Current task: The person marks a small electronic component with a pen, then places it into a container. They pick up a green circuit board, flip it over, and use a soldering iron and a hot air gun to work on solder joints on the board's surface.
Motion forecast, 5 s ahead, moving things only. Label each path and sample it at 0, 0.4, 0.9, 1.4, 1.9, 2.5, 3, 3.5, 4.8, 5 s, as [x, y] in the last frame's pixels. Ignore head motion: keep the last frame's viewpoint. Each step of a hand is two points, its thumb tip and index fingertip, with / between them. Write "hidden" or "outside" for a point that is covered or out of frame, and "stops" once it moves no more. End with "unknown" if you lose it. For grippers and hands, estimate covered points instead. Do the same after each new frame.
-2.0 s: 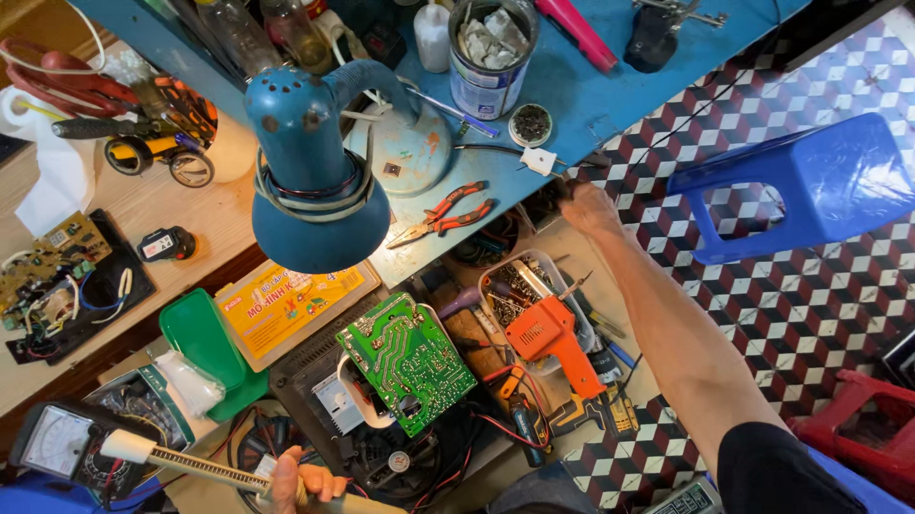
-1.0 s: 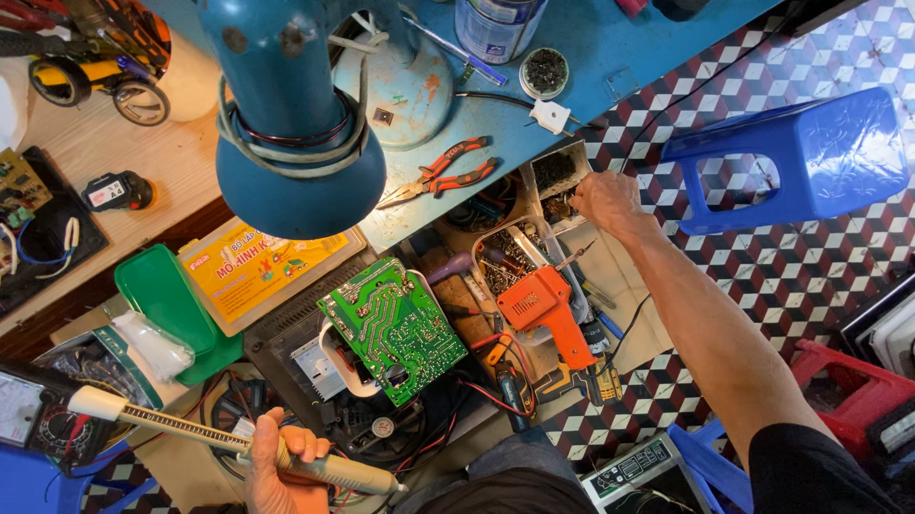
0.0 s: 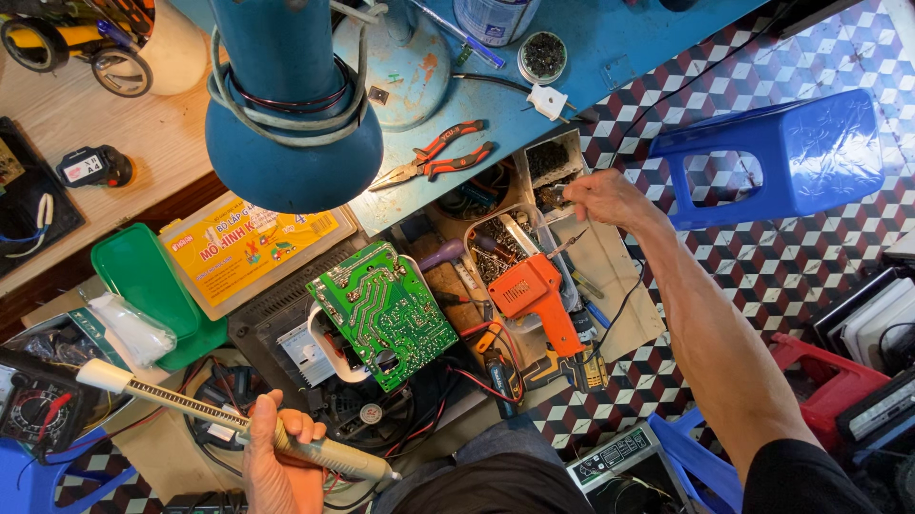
beige desoldering pump with white cap: [250, 425] [257, 418] [222, 434] [202, 440] outside [136, 512] outside outside outside outside
white two-compartment flux box: [556, 177] [549, 172] [575, 171] [629, 218] [237, 187] [250, 204] stops
orange soldering gun: [533, 291] [533, 291] [533, 291] [533, 291] [533, 291] [533, 291] [531, 275] [553, 297] [210, 226] [203, 227]
left hand: [257, 402]/[276, 397] [264, 396]/[284, 389] [238, 410]/[249, 417] [205, 423]/[234, 407] outside/[182, 512] [168, 494]/[176, 470] outside outside [166, 506]/[184, 485] [171, 502]/[190, 477]
right hand: [569, 191]/[570, 205] [614, 189]/[612, 192] [590, 177]/[604, 184] [653, 237]/[674, 250] [282, 203]/[303, 205] [570, 309]/[580, 287] [539, 313]/[563, 278] [569, 348]/[569, 302] [207, 279]/[238, 276] [199, 281]/[234, 285]

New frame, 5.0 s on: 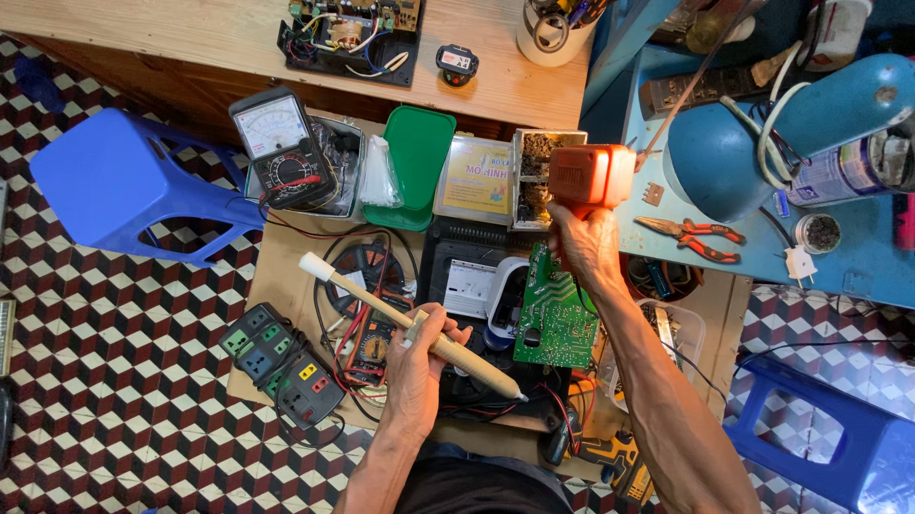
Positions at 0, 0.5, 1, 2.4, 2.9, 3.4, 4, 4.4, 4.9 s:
beige desoldering pump with white cap: [413, 327] [407, 327] [402, 330] [434, 298] [448, 296] [500, 254] [483, 258] [456, 271] [454, 275]
orange soldering gun: [590, 178] [598, 183] [598, 183] [643, 398] [658, 410] [641, 393] [653, 389] [651, 390] [639, 378]
left hand: [436, 315]/[438, 310] [431, 313]/[429, 311] [429, 325]/[427, 310] [453, 292]/[451, 284] [474, 289]/[467, 279] [544, 251]/[519, 237] [522, 247]/[500, 240] [493, 259]/[471, 251] [491, 262]/[470, 254]
right hand: [552, 203]/[551, 220] [559, 208]/[559, 222] [558, 209]/[559, 220] [597, 404]/[621, 388] [611, 410]/[611, 401] [602, 395]/[601, 392] [612, 389]/[614, 384] [611, 389]/[617, 382] [604, 380]/[610, 369]

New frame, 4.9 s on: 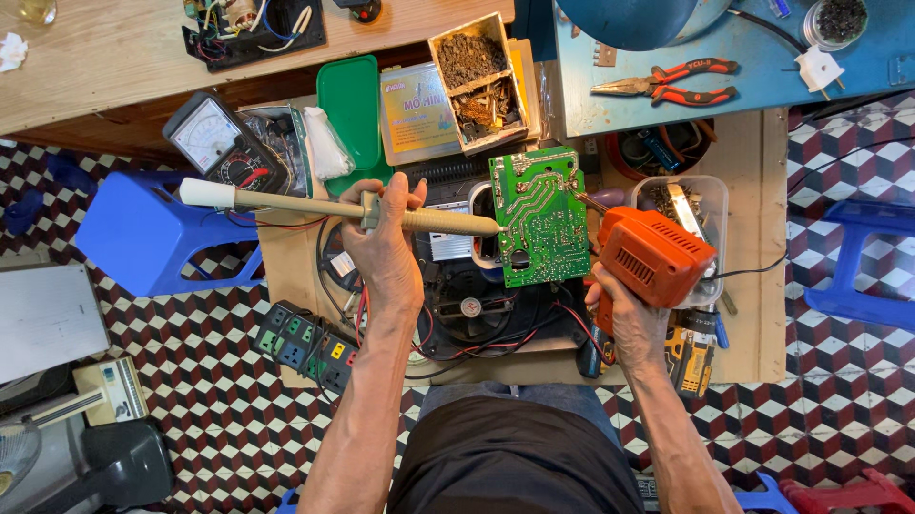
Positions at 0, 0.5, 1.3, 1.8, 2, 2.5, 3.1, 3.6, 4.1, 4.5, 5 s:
beige desoldering pump with white cap: [366, 213] [415, 165] [433, 151] [431, 152] [432, 152] [428, 153] stops
orange soldering gun: [652, 257] [642, 253] [624, 240] [624, 241] [626, 241] [625, 240] [625, 239] [628, 240] [626, 239] [627, 240] [637, 241]
left hand: [398, 184]/[380, 184] [453, 135]/[432, 137] [474, 126]/[459, 132] [472, 127]/[457, 134] [473, 128]/[456, 134] [470, 128]/[453, 134] stops
right hand: [599, 271]/[608, 258] [592, 267]/[595, 261] [576, 254]/[577, 253] [576, 257]/[578, 254] [576, 256]/[578, 254] [577, 256]/[580, 252] [579, 255]/[580, 253] [579, 256]/[582, 254] [578, 256]/[579, 257] [578, 255]/[580, 255] [588, 254]/[588, 251]

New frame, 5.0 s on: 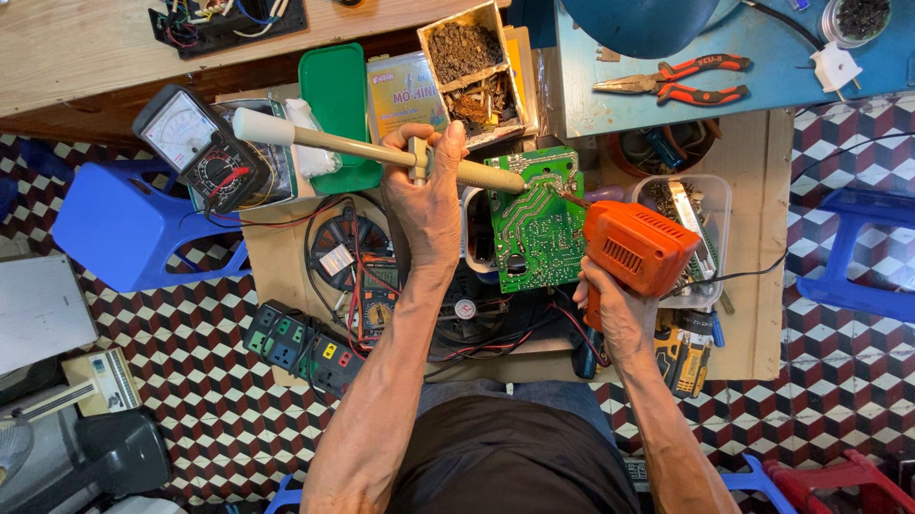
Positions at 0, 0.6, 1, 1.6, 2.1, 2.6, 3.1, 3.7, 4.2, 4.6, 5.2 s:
beige desoldering pump with white cap: [412, 158] [411, 158] [411, 158] [416, 156] [414, 157] [414, 156] [427, 148] [446, 136] [517, 127] [529, 131] [359, 196]
orange soldering gun: [639, 248] [635, 245] [632, 244] [632, 244] [633, 247] [631, 246] [631, 245] [631, 248] [632, 249] [633, 249] [742, 356]
left hand: [454, 133]/[436, 137] [452, 135]/[435, 136] [453, 133]/[435, 134] [456, 130]/[440, 135] [455, 130]/[438, 133] [455, 130]/[439, 134] [467, 123]/[450, 127] [494, 117]/[471, 111] [575, 117]/[545, 107] [588, 119]/[554, 114] [398, 166]/[366, 153]
right hand: [587, 261]/[587, 257] [583, 261]/[585, 256] [580, 262]/[583, 257] [581, 260]/[582, 256] [581, 262]/[582, 258] [583, 262]/[584, 258] [581, 262]/[582, 260] [582, 263]/[583, 260] [583, 263]/[584, 261] [583, 263]/[585, 259] [675, 341]/[690, 327]

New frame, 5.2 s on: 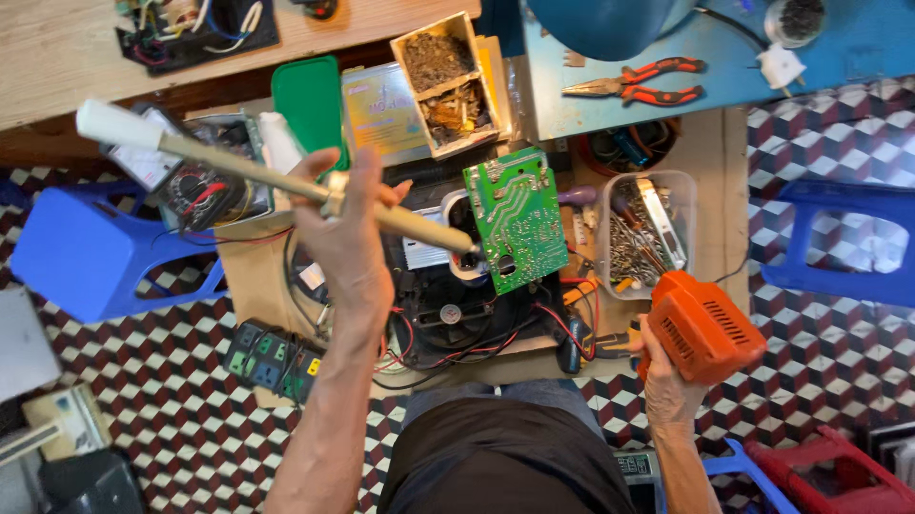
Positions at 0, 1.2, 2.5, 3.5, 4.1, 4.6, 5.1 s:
beige desoldering pump with white cap: [329, 196] [514, 334] [611, 376] [600, 341] [426, 233] [442, 237] [450, 239]
orange soldering gun: [703, 327] [651, 241] stops
left hand: [366, 163]/[334, 154] [541, 342]/[501, 317] [604, 384]/[601, 378] [574, 346]/[552, 339] [450, 238]/[438, 242] [455, 247]/[450, 259] [465, 246]/[459, 258]
right hand: [642, 318]/[654, 304] [633, 287]/[619, 245] [664, 379]/[617, 357] [804, 339]/[748, 315] [567, 220]/[565, 213] [573, 224]/[576, 215] [572, 225]/[575, 220]

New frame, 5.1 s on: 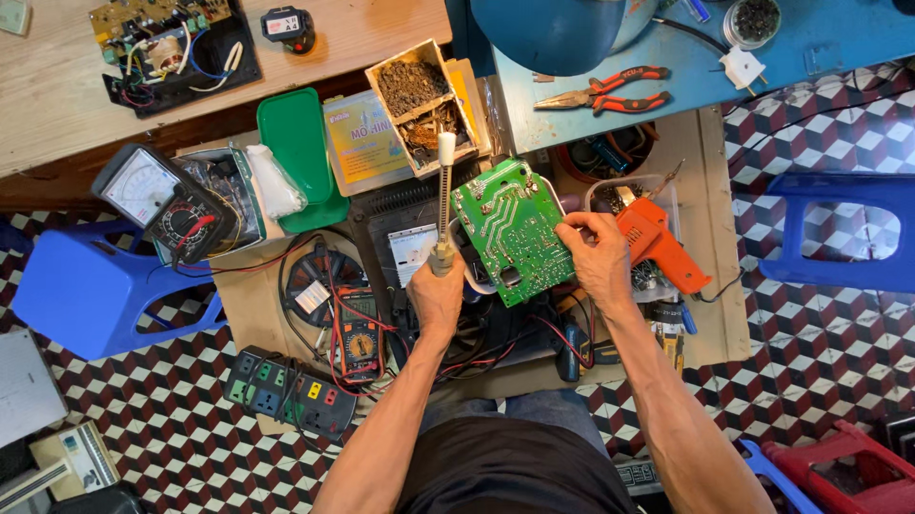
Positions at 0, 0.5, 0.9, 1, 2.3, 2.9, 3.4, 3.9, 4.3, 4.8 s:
beige desoldering pump with white cap: [443, 247] [445, 246] [443, 251] [422, 254] [423, 243] [426, 249] [402, 231] [365, 230] [370, 232] [392, 234]
orange soldering gun: [648, 233] [648, 233] [648, 233] [648, 233] [648, 233] [648, 233] [636, 257] [651, 252] [680, 250] [668, 256]
left hand: [458, 254]/[452, 266] [459, 252]/[455, 262] [460, 259]/[456, 265] [444, 252]/[439, 248] [446, 239]/[448, 236] [448, 245]/[453, 243] [427, 228]/[420, 213] [393, 216]/[377, 196] [382, 203]/[388, 203] [384, 204]/[395, 203]
right hand: [561, 230]/[565, 225] [559, 228]/[567, 230] [559, 231]/[573, 221] [546, 239]/[557, 222] [503, 246]/[497, 215] [504, 246]/[499, 210] [651, 287]/[678, 245] [666, 282]/[681, 238] [688, 282]/[713, 249] [611, 283]/[618, 266]

